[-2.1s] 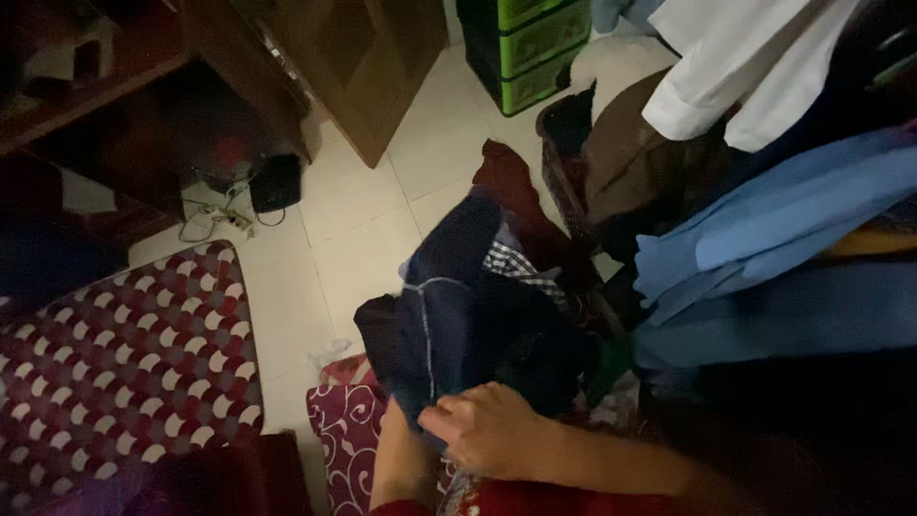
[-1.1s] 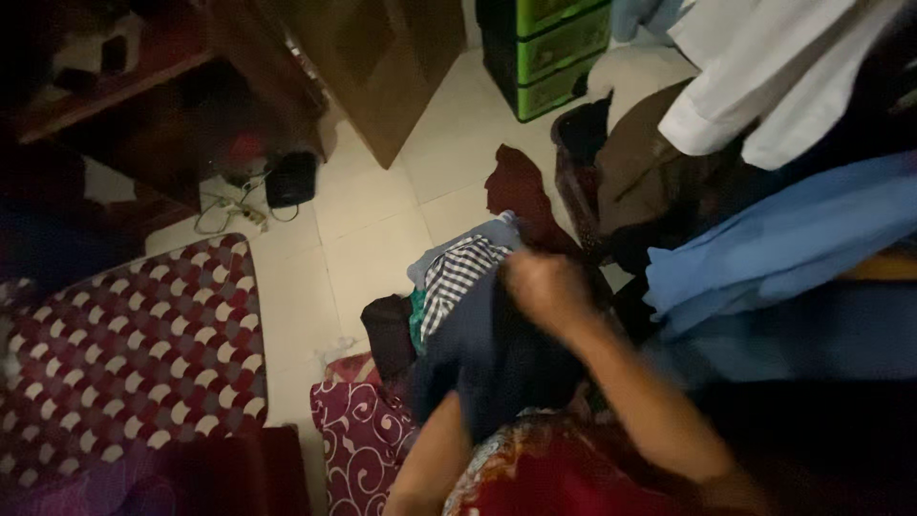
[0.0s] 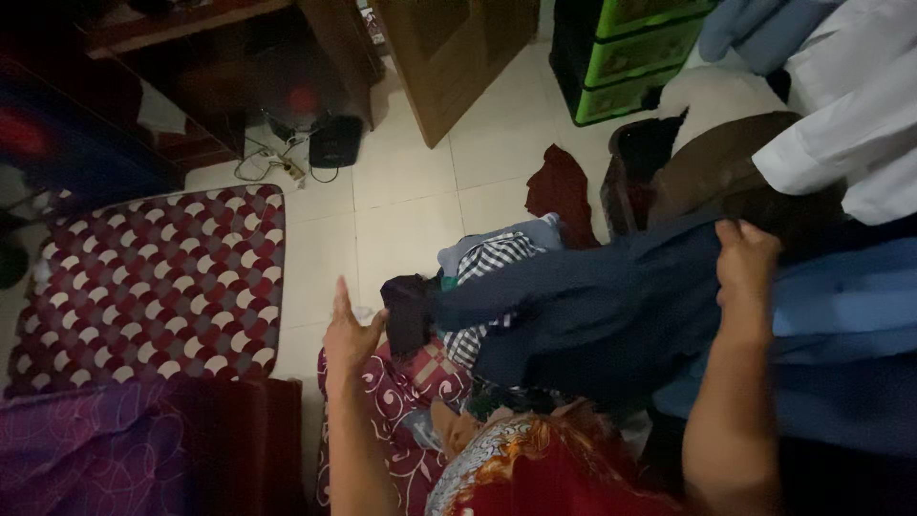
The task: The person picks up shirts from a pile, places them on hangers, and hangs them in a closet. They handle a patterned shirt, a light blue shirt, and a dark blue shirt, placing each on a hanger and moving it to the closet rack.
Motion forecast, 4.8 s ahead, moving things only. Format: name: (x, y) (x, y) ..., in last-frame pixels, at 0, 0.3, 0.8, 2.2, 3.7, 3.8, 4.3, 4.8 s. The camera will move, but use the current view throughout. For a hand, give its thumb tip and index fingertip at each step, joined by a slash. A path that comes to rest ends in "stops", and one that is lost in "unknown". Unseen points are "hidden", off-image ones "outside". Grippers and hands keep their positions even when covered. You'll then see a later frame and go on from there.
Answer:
dark blue button-up shirt: (602, 308) (571, 332) (534, 340) (556, 329) (519, 305) (499, 300) (445, 295) (525, 364)
left hand: (387, 308)/(336, 273) (491, 301)/(454, 246) (488, 287)/(480, 282) (626, 362)/(626, 342) (368, 279)/(376, 290) (345, 269)/(355, 275) (243, 266)/(240, 261) (531, 322)/(513, 279)
right hand: (711, 222)/(706, 228) (570, 267)/(571, 252) (578, 294)/(565, 272) (559, 322)/(548, 325) (668, 221)/(681, 211) (671, 208)/(688, 194) (642, 197)/(653, 188) (543, 282)/(530, 238)

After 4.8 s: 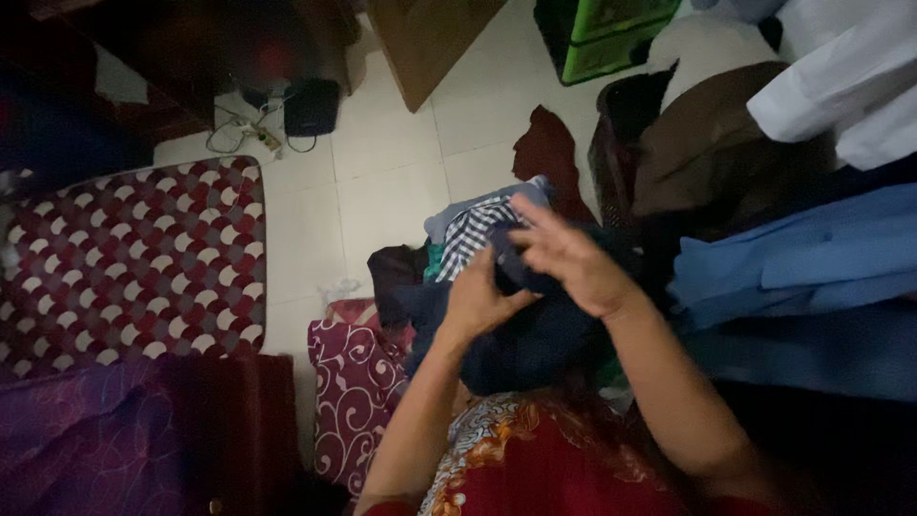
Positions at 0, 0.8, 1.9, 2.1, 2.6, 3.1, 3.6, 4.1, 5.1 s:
dark blue button-up shirt: (519, 337) (540, 329) (547, 332) (543, 332) (544, 332) (547, 325) (536, 336) (543, 346) (539, 351)
left hand: (524, 293)/(504, 250) (499, 302)/(495, 292) (504, 314)/(503, 292) (500, 318)/(508, 287) (495, 317)/(508, 287) (501, 312)/(495, 300) (501, 308)/(504, 291) (519, 314)/(514, 296) (531, 307)/(531, 293)
right hand: (536, 254)/(522, 207) (537, 267)/(533, 219) (574, 262)/(588, 211) (574, 264)/(580, 216) (573, 286)/(573, 232) (585, 262)/(587, 230) (557, 300)/(545, 261) (549, 295)/(542, 249) (546, 312)/(534, 254)

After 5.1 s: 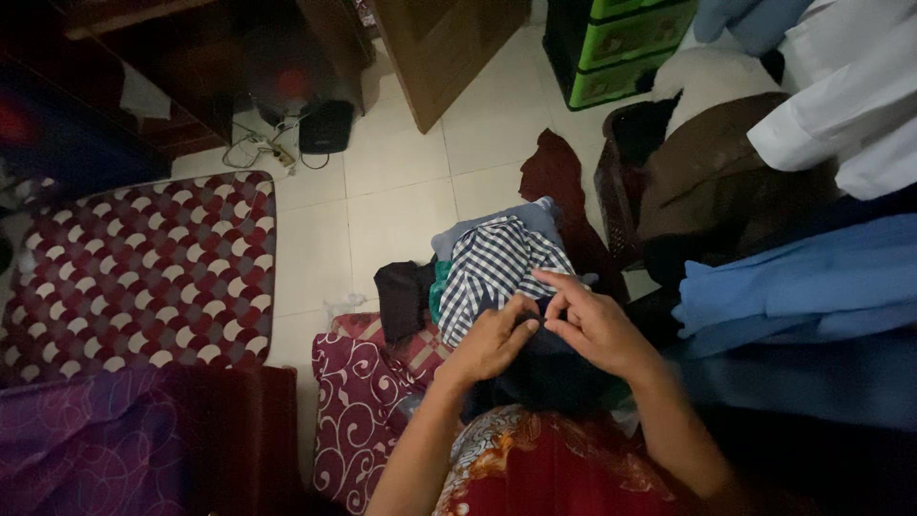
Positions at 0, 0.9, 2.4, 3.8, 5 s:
dark blue button-up shirt: (542, 365) (546, 334) (541, 312) (554, 254) (561, 291)
left hand: (533, 322)/(534, 309) (500, 294)/(493, 276) (444, 219)/(457, 216) (469, 245)/(436, 223) (410, 251)/(393, 233)
right hand: (548, 327)/(536, 271) (634, 282)/(644, 243) (589, 230)/(596, 204) (634, 155)/(639, 147) (783, 153)/(792, 159)

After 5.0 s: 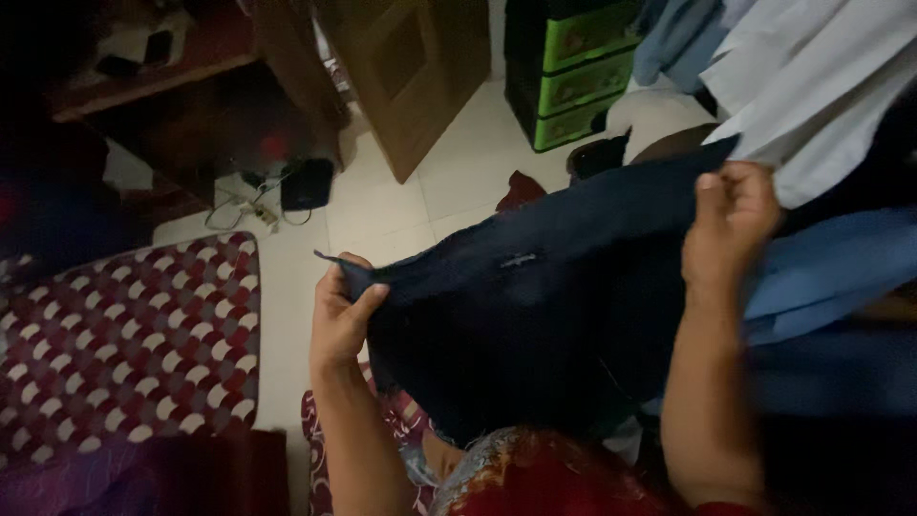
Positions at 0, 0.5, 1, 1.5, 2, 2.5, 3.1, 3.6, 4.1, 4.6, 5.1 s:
dark blue button-up shirt: (530, 315) (528, 316) (505, 344) (507, 349) (509, 346) (495, 341) (474, 358) (478, 359) (486, 357) (494, 343) (465, 354)
dark gray plastic hanger: hidden hidden hidden hidden outside (823, 256) (506, 282) (518, 321) (529, 320) (552, 304) (544, 289)
left hand: (387, 290)/(370, 274) (406, 249)/(403, 245) (436, 264)/(427, 277) (440, 268)/(433, 278) (443, 268)/(437, 279) (430, 267)/(421, 278) (386, 261)/(377, 267) (397, 262)/(386, 271) (452, 278)/(440, 284) (491, 323)/(496, 288) (448, 302)/(425, 293)
right hand: (705, 179)/(713, 183) (713, 203)/(727, 194) outside outside outside (650, 302)/(687, 290) (588, 330)/(578, 315) (585, 338)/(579, 327) (566, 347)/(565, 336) (594, 348)/(588, 338) (592, 318)/(573, 309)

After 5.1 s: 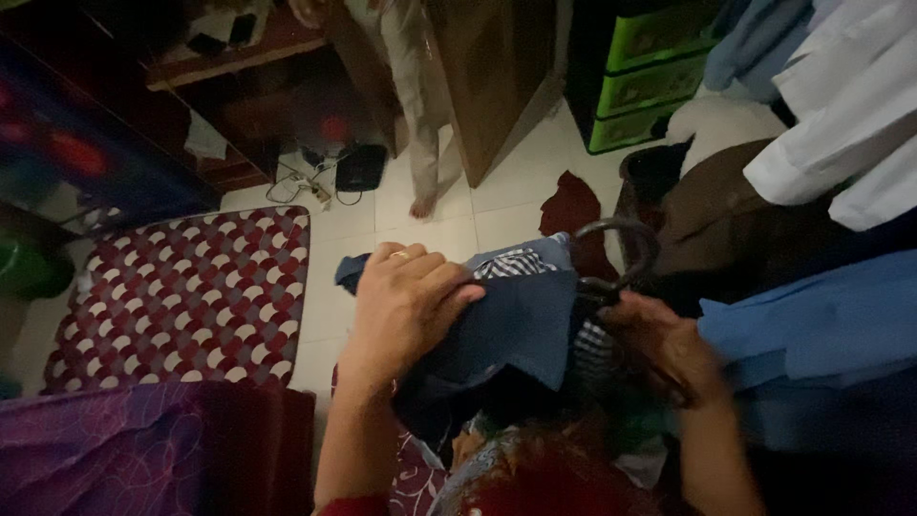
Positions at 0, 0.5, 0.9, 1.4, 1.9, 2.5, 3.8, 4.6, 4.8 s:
dark blue button-up shirt: (494, 344) (456, 348) (478, 329) (486, 319) (488, 312) (509, 326) (502, 354) (491, 339) (504, 304)
dark gray plastic hanger: (580, 294) (493, 276) (488, 253) (468, 204) (460, 238) (477, 250) (491, 272) (471, 256) (525, 191)
left hand: (483, 293)/(462, 281) (388, 291)/(366, 287) (399, 271)/(381, 267) (399, 240)/(381, 241) (389, 270)/(378, 267) (414, 268)/(420, 223) (506, 280)/(483, 283) (453, 242)/(445, 230) (413, 254)/(400, 238)
right hand: (627, 331)/(609, 320) (572, 295)/(568, 293) (611, 266)/(606, 252) (590, 268)/(590, 236) (598, 241)/(581, 222) (609, 251)/(591, 244) (546, 260)/(547, 252) (561, 260)/(548, 239) (611, 221)/(606, 202)

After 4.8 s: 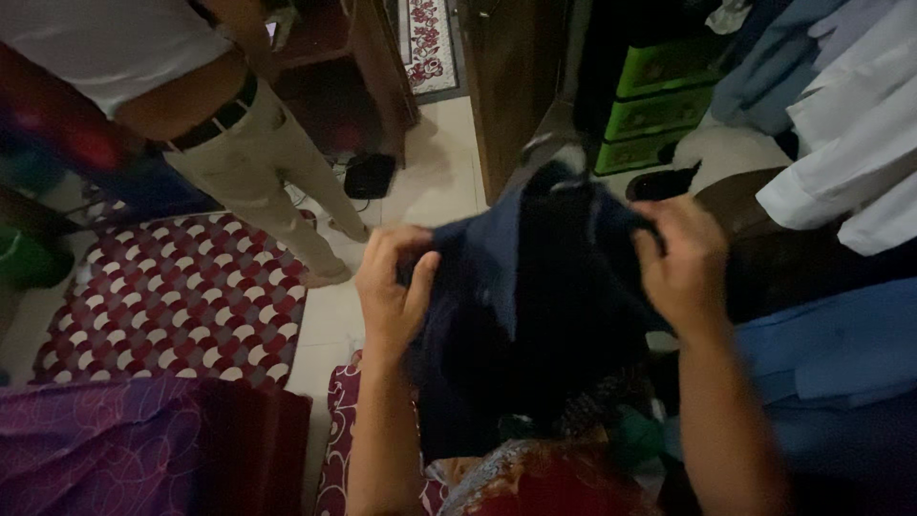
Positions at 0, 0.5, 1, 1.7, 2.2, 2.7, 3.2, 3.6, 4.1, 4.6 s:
dark blue button-up shirt: (530, 308) (556, 270) (561, 275) (514, 286) (528, 337) (539, 370) stops
dark gray plastic hanger: (556, 198) (602, 171) (590, 187) (520, 220) (552, 229) hidden hidden hidden hidden hidden
left hand: (442, 254)/(430, 238) (473, 279)/(463, 260) (510, 334)/(509, 331) (521, 345)/(511, 335) (545, 387)/(536, 383) (528, 363)/(521, 365) (526, 360)/(522, 364) (517, 365)/(511, 356) (522, 369)/(521, 368) (530, 380)/(519, 382)
right hand: (637, 232)/(635, 212) (671, 219)/(673, 205) (651, 237)/(653, 223) (571, 264)/(575, 243) (602, 274)/(606, 250) (543, 363)/(543, 355) (524, 369)/(532, 358) (528, 368)/(527, 358) (525, 362)/(533, 355) (531, 366)/(533, 353)

